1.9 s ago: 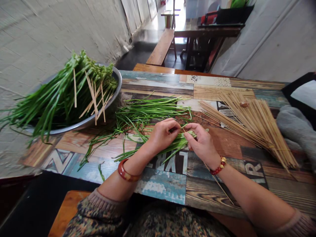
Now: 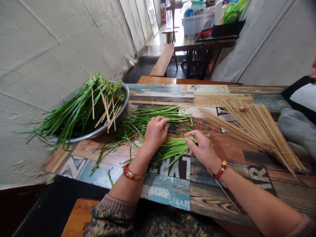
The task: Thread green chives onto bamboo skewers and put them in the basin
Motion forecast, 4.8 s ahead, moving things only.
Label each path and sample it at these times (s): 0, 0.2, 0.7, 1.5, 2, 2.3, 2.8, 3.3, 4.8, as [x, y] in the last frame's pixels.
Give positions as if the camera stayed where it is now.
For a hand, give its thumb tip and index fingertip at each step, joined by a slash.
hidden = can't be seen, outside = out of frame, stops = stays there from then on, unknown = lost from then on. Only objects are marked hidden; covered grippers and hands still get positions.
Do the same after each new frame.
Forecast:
green chive stalk: hidden hidden [171, 115] [176, 131] [177, 135] stops
left hand: [168, 126]/[170, 122] [172, 128]/[174, 124] [179, 121]/[178, 123] [184, 131]/[184, 132] [184, 133]/[186, 135] [184, 133]/[186, 135] [184, 133]/[186, 136] [184, 134]/[186, 135] [183, 136]/[186, 138]
right hand: [186, 139]/[185, 138] [186, 139]/[185, 138] [187, 139]/[185, 137] [189, 137]/[186, 134] [188, 138]/[185, 135] [188, 138]/[186, 135] [188, 138]/[185, 135] [189, 138]/[188, 128] [189, 138]/[188, 133]

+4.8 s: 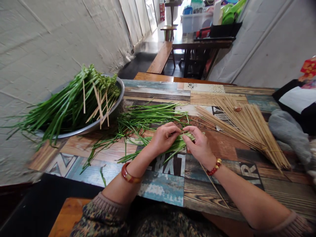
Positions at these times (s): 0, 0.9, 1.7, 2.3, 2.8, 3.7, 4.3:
green chive stalk: hidden [159, 118] [164, 116] [173, 129] [173, 130] stops
left hand: [179, 133]/[182, 136] [162, 119]/[165, 118] [166, 117]/[168, 119] [181, 129]/[181, 130] [181, 130]/[182, 132] [180, 131]/[182, 133] [181, 132]/[182, 136]

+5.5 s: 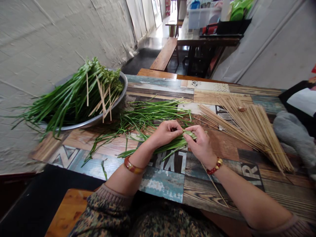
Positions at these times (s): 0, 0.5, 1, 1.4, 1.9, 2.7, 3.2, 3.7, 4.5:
bamboo skewer threaded with green chives: [179, 142] [179, 135] [175, 134] [178, 137] [178, 136] [179, 140] [182, 150] [180, 145] [178, 144]
left hand: [184, 132]/[182, 136] [182, 130]/[179, 130] [184, 128]/[179, 132] [190, 131]/[178, 135] [192, 130]/[182, 133] [193, 136]/[178, 138] [192, 143]/[187, 134] [177, 115]/[178, 116] [174, 110]/[176, 112]
right hand: [185, 134]/[187, 132] [195, 128]/[188, 123] [188, 134]/[186, 139] [189, 134]/[189, 142] [188, 131]/[187, 139] [192, 130]/[189, 138] [189, 132]/[187, 132] [189, 130]/[186, 130] [188, 130]/[186, 129]

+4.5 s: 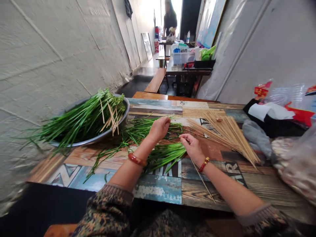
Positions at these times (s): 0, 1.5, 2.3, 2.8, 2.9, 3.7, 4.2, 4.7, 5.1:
green chive stalk: [166, 120] [167, 136] [165, 135] [167, 138] stops
left hand: [168, 124]/[171, 125] [175, 137]/[174, 137] [172, 135]/[172, 135] [172, 137]/[172, 139] stops
right hand: [181, 138]/[179, 139] [179, 139]/[175, 138] [176, 140]/[173, 138] [176, 141]/[172, 139] stops

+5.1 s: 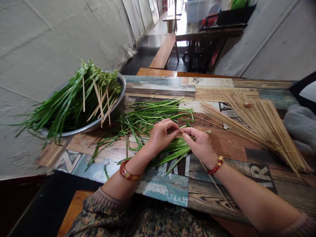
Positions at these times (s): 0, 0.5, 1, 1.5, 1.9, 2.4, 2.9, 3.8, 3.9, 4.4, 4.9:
green chive stalk: hidden hidden hidden hidden hidden [176, 111] [173, 126] stops
left hand: [178, 130]/[179, 132] [179, 132]/[179, 134] [177, 130]/[179, 132] [180, 133]/[182, 136] [177, 118]/[178, 120] [179, 113]/[180, 115] [180, 126]/[180, 127] [179, 128]/[181, 129] stops
right hand: [184, 134]/[179, 131] [183, 135]/[181, 128] [183, 134]/[182, 129] [184, 133]/[185, 134] [183, 132]/[183, 129] [183, 133]/[183, 130] [185, 132]/[181, 129] stops

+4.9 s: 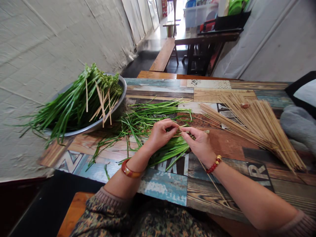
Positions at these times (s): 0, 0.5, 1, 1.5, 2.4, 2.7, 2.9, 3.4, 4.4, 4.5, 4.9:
green chive stalk: hidden hidden hidden hidden [163, 120] [171, 124] [172, 126] [172, 128] stops
left hand: [178, 128]/[180, 131] [178, 129]/[179, 131] [178, 131]/[180, 132] [174, 125]/[177, 128] [168, 120]/[170, 120] [178, 125]/[178, 126] [179, 126]/[179, 127] [178, 128]/[180, 130] stops
right hand: [183, 133]/[179, 130] [183, 133]/[183, 120] [183, 133]/[183, 127] [182, 132]/[183, 129] [183, 133]/[179, 128] [184, 132]/[180, 127] [183, 132]/[179, 127] [182, 133]/[180, 130] [182, 133]/[180, 131] [182, 133]/[181, 130] [183, 133]/[182, 122]

